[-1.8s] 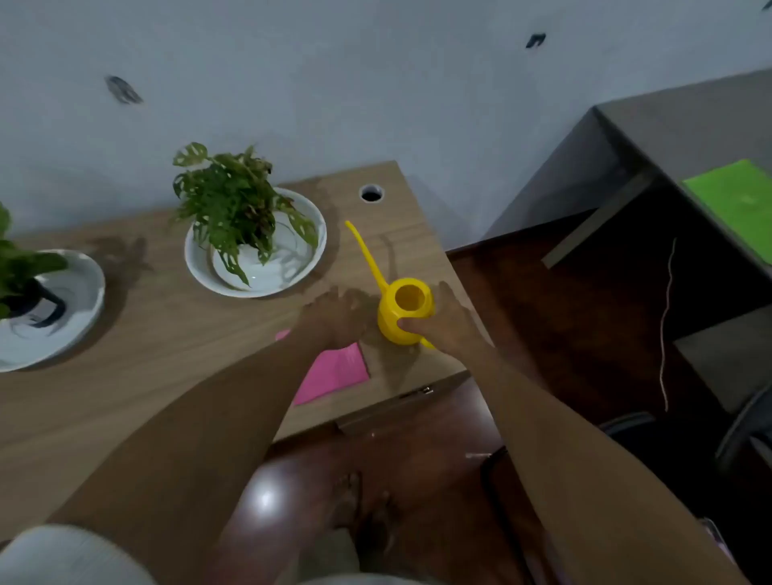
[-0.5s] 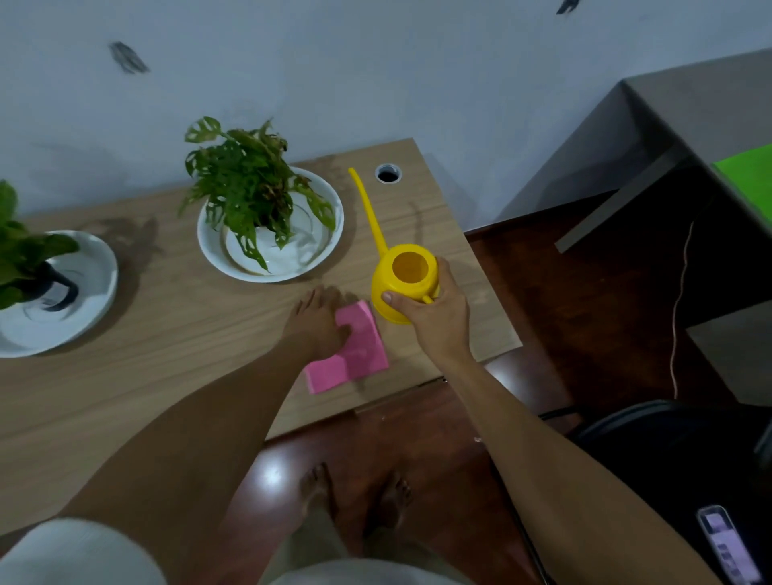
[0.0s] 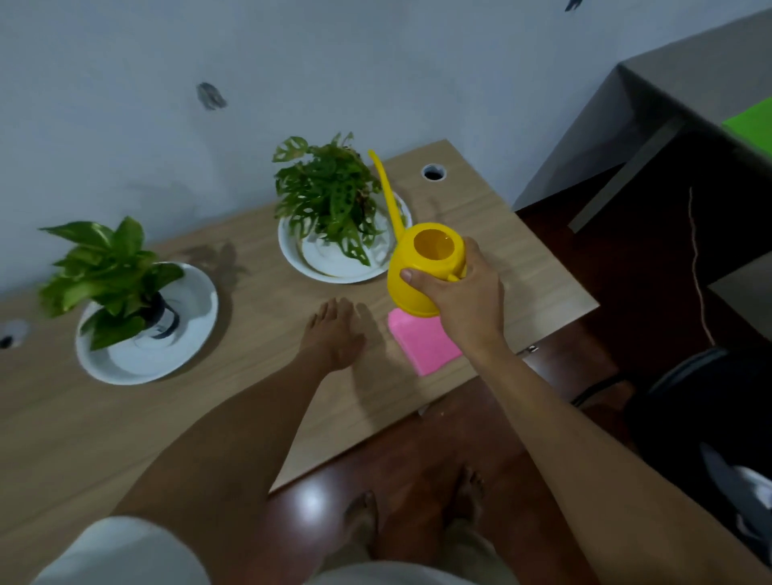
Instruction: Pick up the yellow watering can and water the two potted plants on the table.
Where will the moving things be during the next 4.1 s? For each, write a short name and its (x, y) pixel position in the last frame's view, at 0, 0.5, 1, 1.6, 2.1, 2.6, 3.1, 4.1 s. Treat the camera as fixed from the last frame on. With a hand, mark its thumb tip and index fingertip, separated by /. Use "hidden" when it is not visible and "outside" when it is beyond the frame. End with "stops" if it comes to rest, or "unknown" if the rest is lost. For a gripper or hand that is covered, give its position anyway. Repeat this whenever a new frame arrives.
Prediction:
yellow watering can: (423, 265) (363, 269) (349, 273) (352, 269) (339, 276) (349, 276) (351, 259) (364, 261)
left hand: (363, 334)/(343, 297) (318, 350)/(311, 321) stops
right hand: (403, 269)/(438, 248) (341, 267)/(379, 250) (327, 250)/(372, 249) (329, 240)/(378, 247) (313, 249)/(363, 255) (326, 249)/(369, 258) (324, 228)/(377, 231) (336, 230)/(387, 234)

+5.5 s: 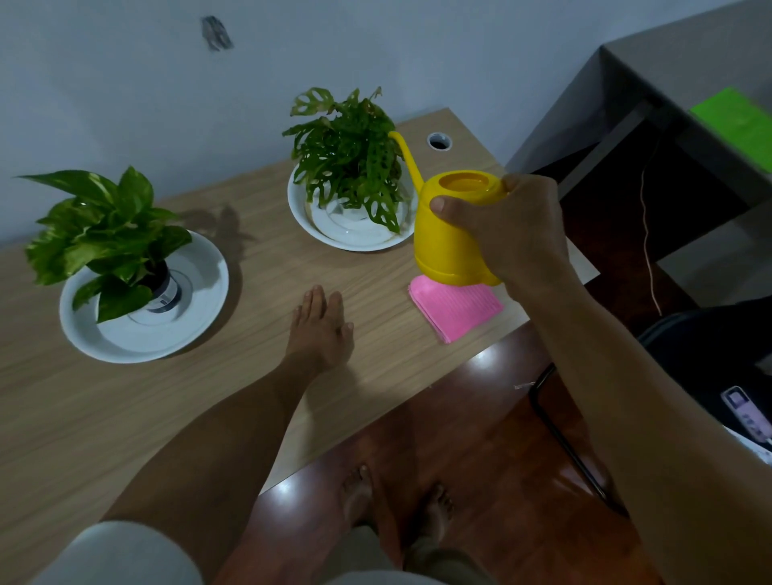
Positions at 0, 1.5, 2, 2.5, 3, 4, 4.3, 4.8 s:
yellow watering can: (454, 226) (341, 241) (206, 340) (178, 347) (151, 357) (137, 330) (147, 323) (120, 342)
left hand: (348, 322)/(334, 291) (264, 370)/(238, 339) (197, 414)/(173, 390) (197, 411)/(167, 385) stops
right hand: (432, 191)/(472, 199) (325, 230)/(358, 201) (174, 339)/(211, 304) (138, 342)/(178, 308) (106, 348)/(152, 315) (74, 317)/(135, 281) (77, 309)/(142, 273) (61, 325)/(116, 302)

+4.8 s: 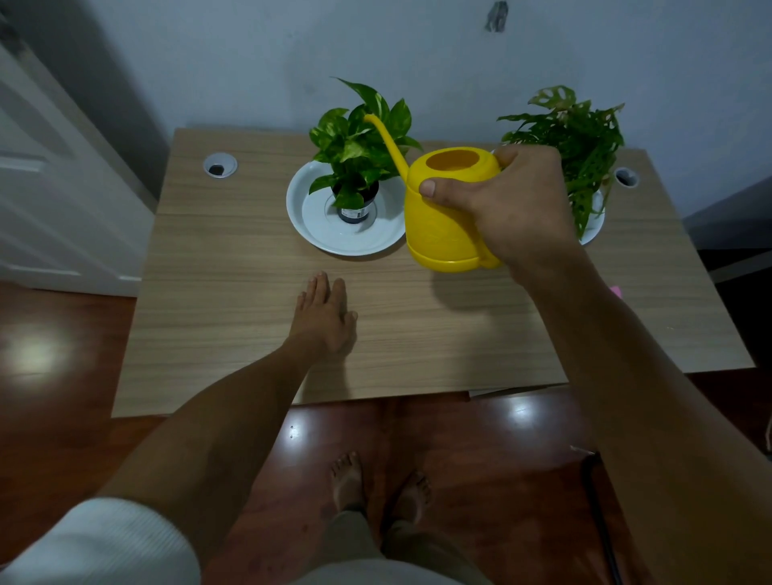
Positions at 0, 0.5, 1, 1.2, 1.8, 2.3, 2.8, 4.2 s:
yellow watering can: (445, 207) (447, 203) (429, 227) (443, 231) (457, 203) (441, 223) (471, 223) (755, 264)
left hand: (352, 310)/(336, 277) (352, 310)/(336, 277) (352, 311)/(336, 277) (352, 311)/(336, 278) (351, 311)/(336, 277) (351, 311)/(335, 278) (353, 312)/(337, 278) (590, 315)/(576, 274)
right hand: (419, 179)/(463, 177) (419, 176)/(460, 172) (402, 203)/(444, 196) (416, 208)/(458, 203) (431, 174)/(472, 171) (420, 197)/(456, 194) (452, 197)/(491, 189) outside

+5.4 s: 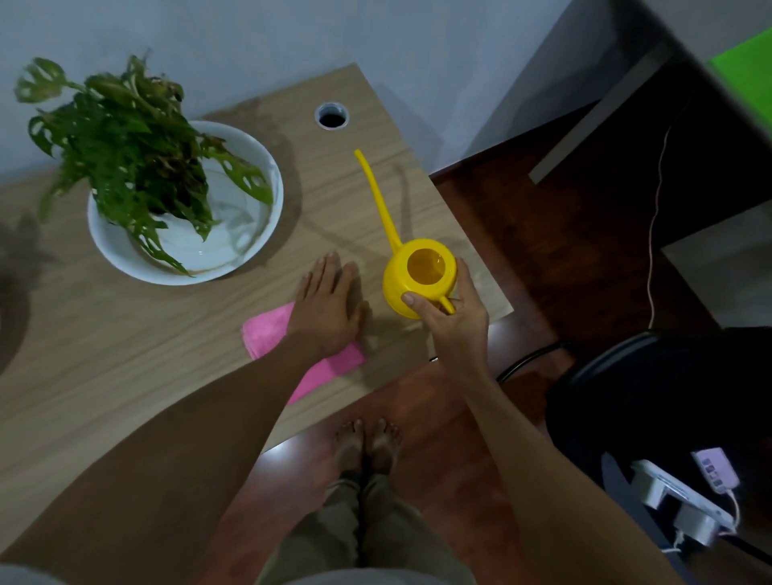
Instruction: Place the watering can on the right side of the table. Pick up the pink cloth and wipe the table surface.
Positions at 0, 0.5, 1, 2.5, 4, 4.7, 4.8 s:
pink cloth: (302, 349) (302, 349) (304, 345) (57, 387) (52, 309) (37, 304) (22, 268)
left hand: (362, 300)/(349, 260) (354, 301)/(337, 259) (272, 340)/(270, 302) (22, 388)/(33, 390) (38, 423)/(10, 381) stops
right hand: (406, 290)/(437, 260) (402, 301)/(449, 259) (332, 309)/(326, 272) (91, 333)/(89, 303) (29, 333)/(36, 294) (9, 332)/(12, 296) outside

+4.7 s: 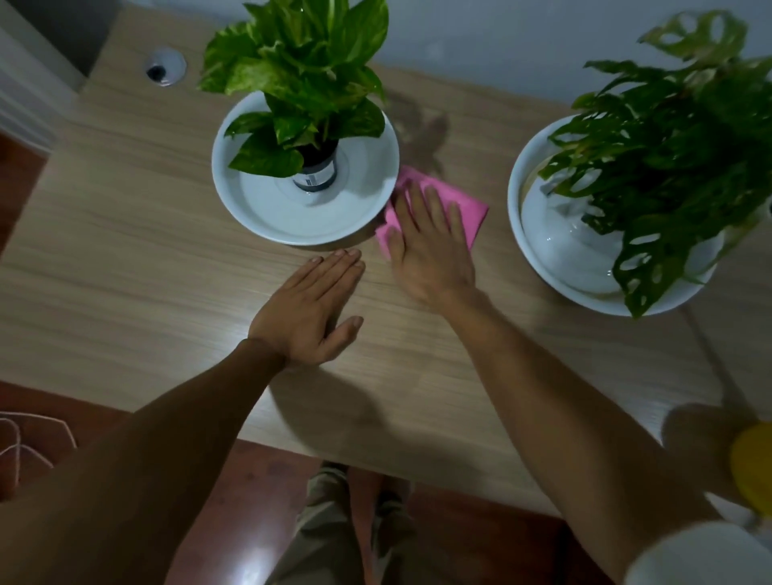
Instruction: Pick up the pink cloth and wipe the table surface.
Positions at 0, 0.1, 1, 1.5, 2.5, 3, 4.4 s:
pink cloth: (432, 217) (448, 178) (373, 288) (296, 300) (351, 292) (176, 160) (143, 325)
left hand: (356, 315)/(356, 259) (356, 314)/(357, 258) (230, 300)/(216, 258) (156, 289)/(143, 243) (120, 287)/(113, 244) (87, 247)/(73, 204) (63, 306)/(80, 276)
right hand: (393, 224)/(403, 189) (409, 177)/(425, 142) (331, 290)/(341, 247) (250, 294)/(286, 260) (308, 292)/(341, 255) (137, 160)/(171, 129) (96, 352)/(99, 302)

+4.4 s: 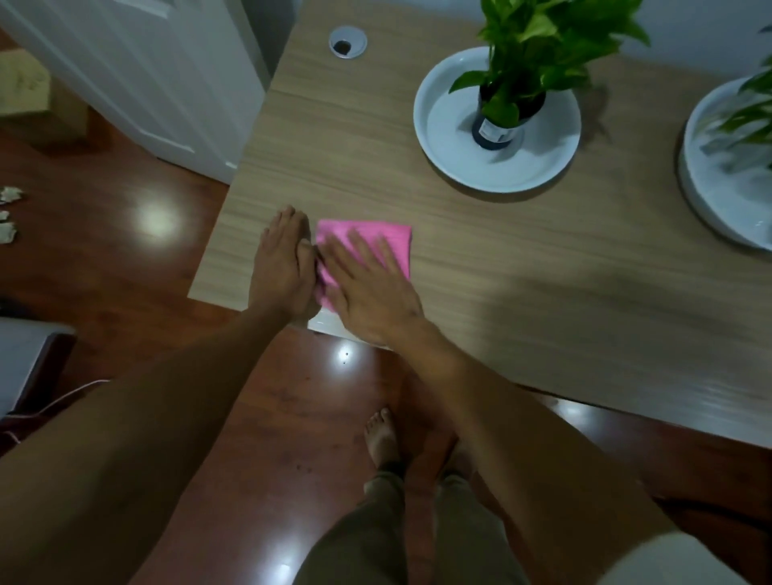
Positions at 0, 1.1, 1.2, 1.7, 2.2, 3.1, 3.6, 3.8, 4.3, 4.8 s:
pink cloth: (363, 262) (612, 237) (576, 296) (684, 311) (761, 314) outside outside outside outside (745, 392)
left hand: (302, 242)/(300, 221) (516, 287)/(492, 252) (526, 282)/(496, 249) (611, 285)/(591, 244) (681, 285)/(664, 243) (723, 284)/(703, 242) (719, 282)/(702, 238) (721, 283)/(705, 238) (717, 284)/(702, 243) (655, 326)/(635, 279)
right hand: (329, 283)/(325, 241) (580, 240)/(584, 202) (553, 318)/(536, 276) (648, 325)/(645, 281) (723, 316)/(730, 278) outside outside outside outside (711, 402)/(710, 358)

